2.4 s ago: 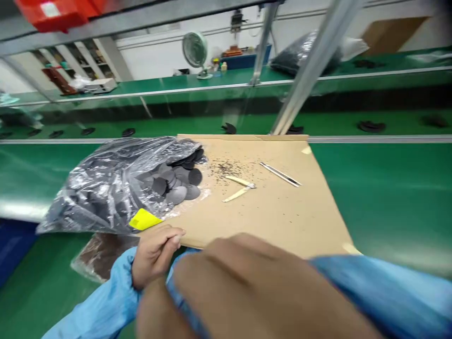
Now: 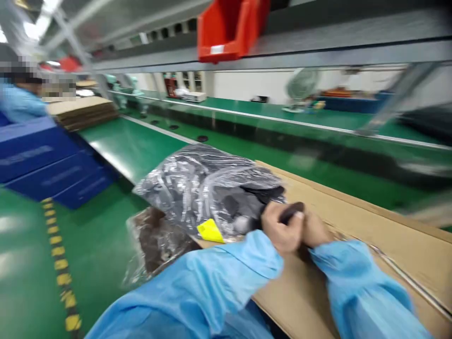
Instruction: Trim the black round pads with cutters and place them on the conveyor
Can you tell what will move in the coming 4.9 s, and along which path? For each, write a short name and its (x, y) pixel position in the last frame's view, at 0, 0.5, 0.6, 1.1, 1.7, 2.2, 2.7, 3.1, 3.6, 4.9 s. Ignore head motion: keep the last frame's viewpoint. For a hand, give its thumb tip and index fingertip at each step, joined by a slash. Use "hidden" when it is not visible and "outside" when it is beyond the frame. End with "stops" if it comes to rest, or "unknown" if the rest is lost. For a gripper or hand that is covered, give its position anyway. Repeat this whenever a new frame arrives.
black round pad: (292, 212) (293, 204) (288, 204) (323, 223) (327, 227) (330, 235) (336, 242) (335, 238) (332, 232) (331, 246)
left hand: (300, 215)/(298, 211) (293, 201)/(289, 201) (297, 204)/(290, 204) (314, 221)/(302, 211) (317, 222)/(308, 213) (325, 237)/(318, 227) (332, 245)/(325, 240) (325, 236)/(315, 226) (319, 231)/(313, 222) (312, 239)/(317, 242)

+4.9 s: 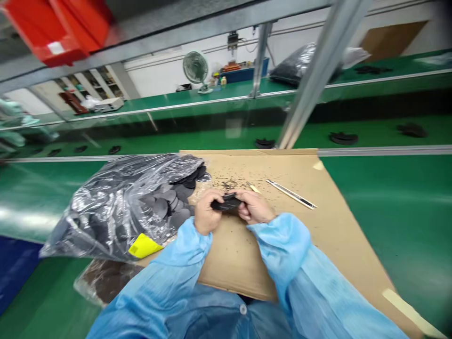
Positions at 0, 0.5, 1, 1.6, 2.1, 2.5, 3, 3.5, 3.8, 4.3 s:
cream-handled cutters: (254, 189) (234, 199) (243, 196) (227, 199) (228, 194) (231, 199) (233, 197) (233, 196) (232, 194) (242, 194)
black round pad: (227, 203) (209, 183) (205, 184) (208, 187) (213, 189) (217, 189) (209, 185) stops
left hand: (223, 202)/(224, 204) (209, 182)/(205, 178) (207, 182)/(205, 179) (208, 185)/(209, 185) (212, 187)/(210, 180) (217, 188)/(216, 181) (210, 184)/(207, 186) (213, 185)/(210, 184) (213, 186)/(209, 183) (210, 184)/(209, 184)
right hand: (236, 195)/(230, 192) (237, 195)/(246, 189) (250, 184)/(247, 181) (239, 194)/(232, 195) (223, 196)/(221, 184) (224, 203)/(223, 189) (228, 201)/(228, 185) (229, 200)/(227, 184) (234, 201)/(229, 185) (231, 198)/(227, 189)

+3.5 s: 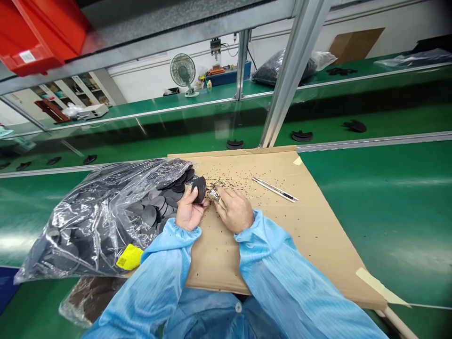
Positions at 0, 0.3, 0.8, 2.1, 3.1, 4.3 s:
cream-handled cutters: (216, 197) (216, 195) (224, 194) (212, 208) (232, 196) (230, 197)
black round pad: (198, 189) (199, 189) (199, 188) (197, 202) (200, 192) (160, 153)
left hand: (200, 188)/(197, 187) (200, 188)/(196, 186) (197, 187)/(196, 187) (202, 187)/(200, 191) (196, 194)/(190, 190) (156, 157)/(160, 151)
right hand: (217, 201)/(214, 186) (221, 201)/(216, 186) (218, 199)/(214, 190) (219, 214)/(208, 203) (232, 190)/(218, 191) (224, 194)/(220, 189)

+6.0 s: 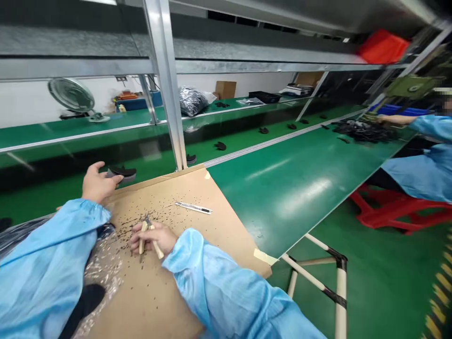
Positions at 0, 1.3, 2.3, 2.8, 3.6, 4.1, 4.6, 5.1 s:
cream-handled cutters: (148, 234) (135, 243) (135, 250) (131, 257) (130, 261) (129, 262) (131, 262) (136, 248)
black round pad: hidden (84, 265) (93, 257) (92, 264) (89, 272) (95, 269) (96, 269) (84, 265)
right hand: (136, 235)/(135, 230) (141, 248)/(128, 237) (134, 256)/(122, 245) (132, 264)/(118, 255) (133, 267)/(117, 264) (133, 269)/(117, 269) (138, 267)/(123, 269) (131, 258)/(123, 255)

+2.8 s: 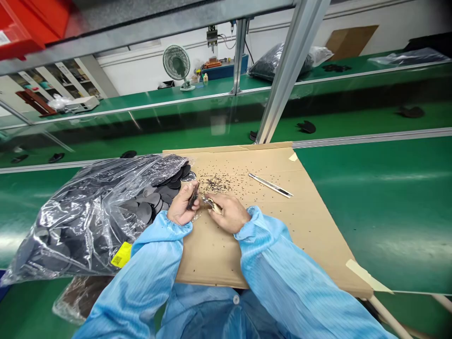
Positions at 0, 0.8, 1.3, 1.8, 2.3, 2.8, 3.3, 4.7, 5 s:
cream-handled cutters: (211, 204) (210, 207) (209, 207) (210, 208) (216, 200) (226, 196) (226, 186) (220, 185) (220, 185)
black round pad: (194, 195) (193, 199) (196, 199) (197, 199) (190, 193) (180, 190) (166, 184) (200, 188) (201, 189)
left hand: (195, 183)/(196, 183) (197, 186)/(200, 183) (199, 187)/(202, 185) (200, 187)/(203, 186) (195, 186)/(199, 182) (190, 189)/(192, 182) (157, 174)/(163, 178) (201, 187)/(200, 180) (202, 188)/(199, 181)
right hand: (211, 210)/(202, 198) (212, 212)/(201, 204) (212, 214)/(201, 208) (214, 214)/(204, 210) (212, 205)/(206, 200) (222, 190)/(212, 189) (212, 190)/(215, 185) (208, 188)/(212, 184) (209, 187)/(211, 184)

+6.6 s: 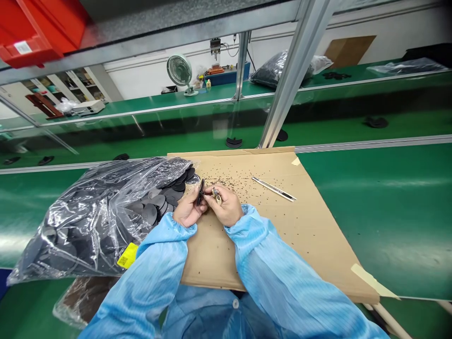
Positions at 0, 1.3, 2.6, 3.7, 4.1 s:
cream-handled cutters: (217, 196) (227, 188) (236, 185) (211, 194) (212, 195)
black round pad: (201, 193) (195, 179) (159, 145) stops
black round pad: (234, 142) (234, 142) hidden (186, 197) (186, 198)
left hand: (201, 186)/(204, 188) (197, 177)/(192, 169) unknown
right hand: (207, 195)/(205, 193) (217, 186)/(217, 184) (222, 180)/(230, 174) (209, 198)/(205, 186) (216, 199)/(205, 190)

